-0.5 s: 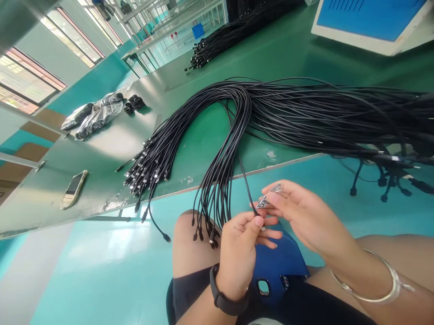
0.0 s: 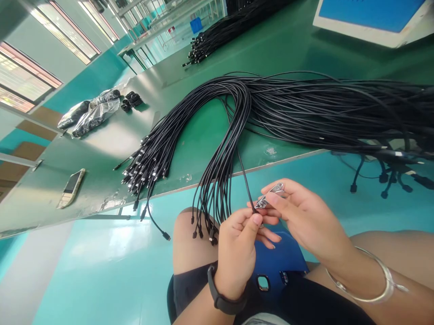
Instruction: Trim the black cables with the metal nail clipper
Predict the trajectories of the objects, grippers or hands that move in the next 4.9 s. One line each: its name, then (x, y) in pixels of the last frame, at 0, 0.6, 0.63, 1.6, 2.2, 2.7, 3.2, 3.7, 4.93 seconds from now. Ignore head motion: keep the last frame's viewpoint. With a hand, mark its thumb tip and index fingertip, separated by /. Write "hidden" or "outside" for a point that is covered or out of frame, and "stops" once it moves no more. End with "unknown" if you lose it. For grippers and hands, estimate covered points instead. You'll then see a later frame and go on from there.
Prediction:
metal nail clipper: (269, 197) (281, 194) (290, 189) hidden (259, 242) (298, 219) (301, 235) (300, 227) (297, 230)
single black cable: (246, 183) (261, 173) (269, 172) hidden hidden hidden hidden hidden hidden
bunch of black cables: (218, 181) (218, 181) (218, 181) (237, 215) (238, 216) (228, 218) (232, 220) stops
left hand: (260, 210)/(270, 213) (263, 223)/(258, 222) (255, 223)/(249, 222) (260, 243)/(261, 248) (266, 252)/(263, 244) (276, 251)/(264, 257) (288, 252)/(272, 259) (312, 267)/(282, 263) (283, 251)/(276, 255)
right hand: (267, 192)/(263, 195) (279, 191)/(278, 192) (288, 187)/(288, 185) unknown

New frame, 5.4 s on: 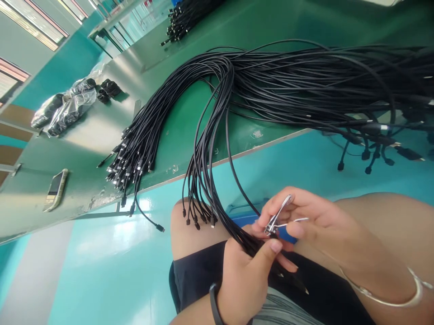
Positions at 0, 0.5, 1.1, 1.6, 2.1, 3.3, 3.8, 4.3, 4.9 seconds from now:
metal nail clipper: (279, 216) (369, 172) (276, 222) (277, 218) (266, 231) (269, 216) (277, 220) (276, 211) (275, 202)
bunch of black cables: (217, 208) (224, 207) (214, 211) (215, 208) (216, 205) (215, 205) (223, 204) (234, 195) (209, 205)
left hand: (279, 235)/(275, 238) (275, 241)/(270, 238) (272, 240)/(269, 238) (274, 236)/(265, 241) (285, 241)/(280, 246) (269, 225)/(252, 236) (281, 233)/(270, 234) (260, 226)/(263, 230) (251, 226)/(256, 229)
right hand: (285, 220)/(270, 219) (327, 190)/(302, 185) (274, 221)/(268, 221) (274, 214)/(268, 216) (266, 236)/(260, 229) (263, 213)/(260, 214) (271, 236)/(264, 230) unknown

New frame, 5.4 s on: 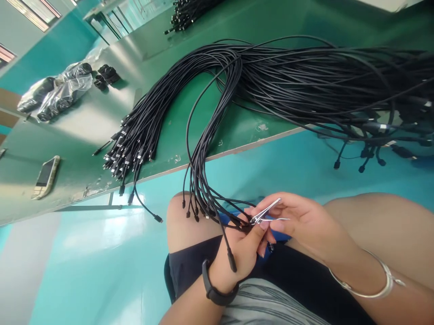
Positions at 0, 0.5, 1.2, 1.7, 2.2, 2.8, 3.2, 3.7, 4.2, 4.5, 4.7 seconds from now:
metal nail clipper: (265, 212) (263, 205) (272, 206) (271, 206) (272, 199) (274, 198) (272, 202) (273, 202) (282, 222) stops
left hand: (266, 216)/(272, 227) (279, 233)/(282, 235) (265, 220)/(249, 221) (266, 220)/(248, 220) (263, 219)/(246, 220) (266, 220)/(250, 224) (259, 221)/(269, 222) (263, 221)/(270, 228) (267, 227)/(261, 234) (267, 225)/(264, 235) (269, 224)/(262, 233)
right hand: (268, 221)/(260, 211) (262, 211)/(256, 205) (271, 210)/(267, 206) (267, 208)/(264, 206) (269, 201)/(266, 197) (274, 200)/(270, 197) (272, 204)/(268, 201) (274, 205)/(269, 202) (278, 232)/(269, 215) (277, 229)/(265, 217) (274, 226)/(265, 216)

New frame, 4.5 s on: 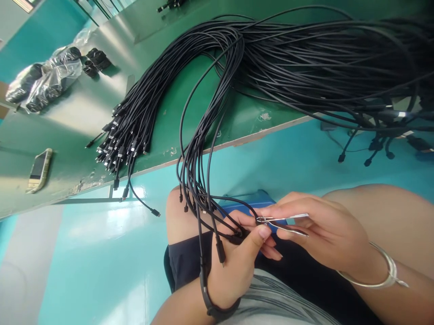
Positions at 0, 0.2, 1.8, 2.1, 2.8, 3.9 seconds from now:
metal nail clipper: (281, 220) (281, 218) (418, 126) (374, 153) (264, 220) (272, 214)
bunch of black cables: (202, 191) (203, 192) (231, 190) (224, 191) (224, 190) (230, 188)
left hand: (267, 221)/(264, 231) (269, 221)/(261, 230) (262, 237)/(269, 235) (259, 232)/(258, 231) (261, 233)/(259, 233) (262, 224)/(249, 227)
right hand: (277, 226)/(265, 214) (275, 224)/(265, 213) (384, 130)/(395, 124) unknown

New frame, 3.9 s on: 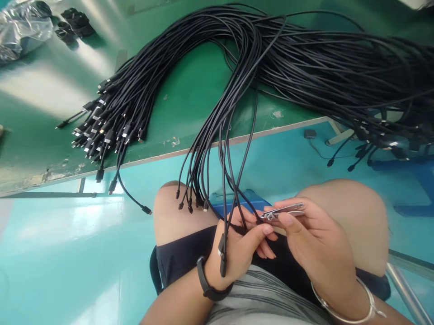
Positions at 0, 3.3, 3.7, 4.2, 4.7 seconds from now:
metal nail clipper: (281, 212) (334, 179) (320, 180) (297, 182) (425, 176)
bunch of black cables: (235, 185) (315, 161) (303, 159) (283, 157) (258, 154)
left hand: (272, 222)/(255, 225) (326, 226)/(315, 225) unknown
right hand: (279, 211)/(275, 206) (325, 175)/(303, 174) unknown

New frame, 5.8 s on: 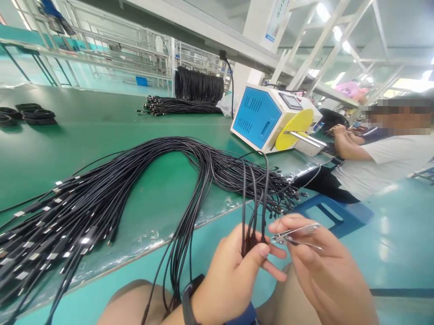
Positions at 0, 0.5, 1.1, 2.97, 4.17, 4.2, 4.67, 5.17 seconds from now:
metal nail clipper: (293, 235) (273, 233) (275, 233) (325, 203) (263, 229) (264, 228) (266, 225) (271, 240)
bunch of black cables: (253, 208) (241, 213) (244, 219) (234, 208) (238, 213) (238, 214) (239, 219) (229, 220)
left hand: (269, 241)/(268, 245) (255, 245)/(254, 250) (259, 256)/(266, 262) (234, 230)/(240, 239) (245, 243)/(247, 249) (245, 243)/(247, 249) (240, 241)/(268, 255) (243, 264)/(244, 264)
right hand: (295, 241)/(285, 228) (268, 237)/(265, 234) (271, 234)/(270, 235) (313, 210)/(306, 210) (260, 231)/(259, 229) (261, 230)/(260, 228) (265, 227)/(260, 223) (268, 246)/(262, 235)

